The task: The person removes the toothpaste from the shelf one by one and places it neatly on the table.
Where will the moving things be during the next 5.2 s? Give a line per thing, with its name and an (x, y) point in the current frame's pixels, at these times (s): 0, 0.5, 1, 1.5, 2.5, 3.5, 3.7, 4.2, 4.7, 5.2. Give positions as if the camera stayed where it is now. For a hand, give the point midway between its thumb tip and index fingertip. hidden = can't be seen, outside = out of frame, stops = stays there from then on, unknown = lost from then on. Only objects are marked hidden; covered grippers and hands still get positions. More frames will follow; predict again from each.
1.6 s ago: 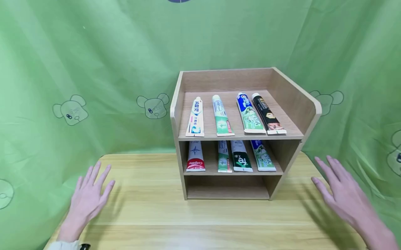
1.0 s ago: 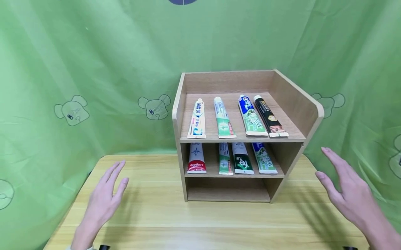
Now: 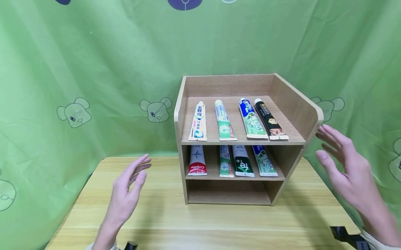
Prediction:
white toothpaste tube with blue lettering: (199, 122) (199, 122) (199, 122) (199, 122) (199, 122) (206, 111) (207, 112) (205, 114) (215, 118) (211, 129)
left hand: (157, 163) (167, 158) (187, 153) (207, 145) (224, 123) (222, 122) (217, 122) (215, 115) (227, 122) (221, 135)
right hand: (329, 139) (330, 127) (329, 115) (326, 110) stops

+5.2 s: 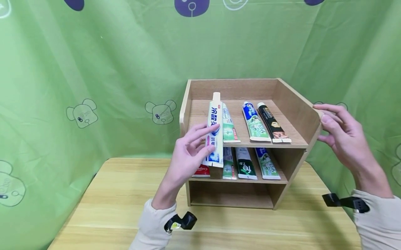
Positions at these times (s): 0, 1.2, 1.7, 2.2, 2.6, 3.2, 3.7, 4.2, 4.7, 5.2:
white toothpaste tube with blue lettering: (215, 131) (197, 154) (182, 157) (167, 158) (166, 158) (164, 157) (167, 161) (168, 166) (168, 170) (169, 174)
left hand: (225, 136) (207, 161) (192, 165) (178, 165) (177, 165) (174, 162) (176, 165) (178, 169) (179, 172) (179, 176)

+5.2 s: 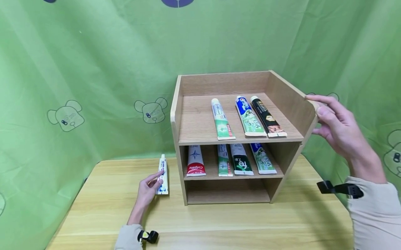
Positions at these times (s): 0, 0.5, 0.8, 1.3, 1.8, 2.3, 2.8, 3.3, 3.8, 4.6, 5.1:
white toothpaste tube with blue lettering: (163, 175) (164, 177) (165, 178) (165, 178) (162, 181) stops
left hand: (173, 176) (175, 178) (176, 179) (176, 180) (174, 182) (174, 181) (173, 176) (173, 172) (172, 167) (182, 167) (200, 157)

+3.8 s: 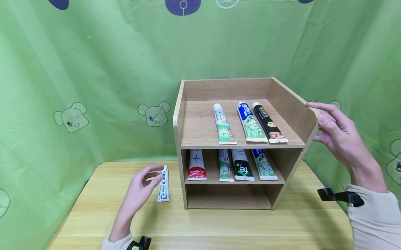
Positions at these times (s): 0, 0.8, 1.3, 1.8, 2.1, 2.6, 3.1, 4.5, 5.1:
white and pale green toothpaste tube: (223, 124) (223, 124) (223, 124) (223, 124) (223, 124) (223, 124) (221, 117) (218, 117) (223, 125)
left hand: (173, 170) (184, 170) (202, 161) (224, 147) (231, 139) (238, 129) (245, 126) (233, 123) (230, 127)

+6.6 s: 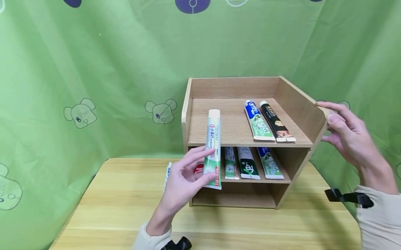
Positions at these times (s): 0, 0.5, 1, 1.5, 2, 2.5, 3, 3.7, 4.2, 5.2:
white and pale green toothpaste tube: (214, 149) (194, 152) (166, 150) (153, 154) (150, 156) (151, 158) (152, 162) (153, 167) (154, 172) (156, 179)
left hand: (224, 163) (206, 168) (178, 166) (165, 165) (160, 164) (161, 164) (163, 167) (164, 170) (165, 173) (166, 180)

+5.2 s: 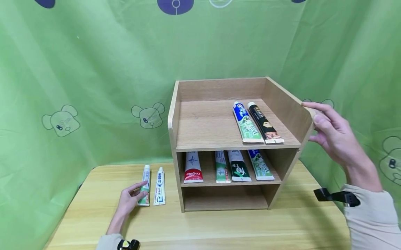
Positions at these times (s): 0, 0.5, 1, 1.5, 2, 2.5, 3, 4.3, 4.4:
left hand: (157, 186) (159, 188) (158, 188) (156, 188) (154, 186) (153, 180) (155, 176) (176, 173) (180, 173)

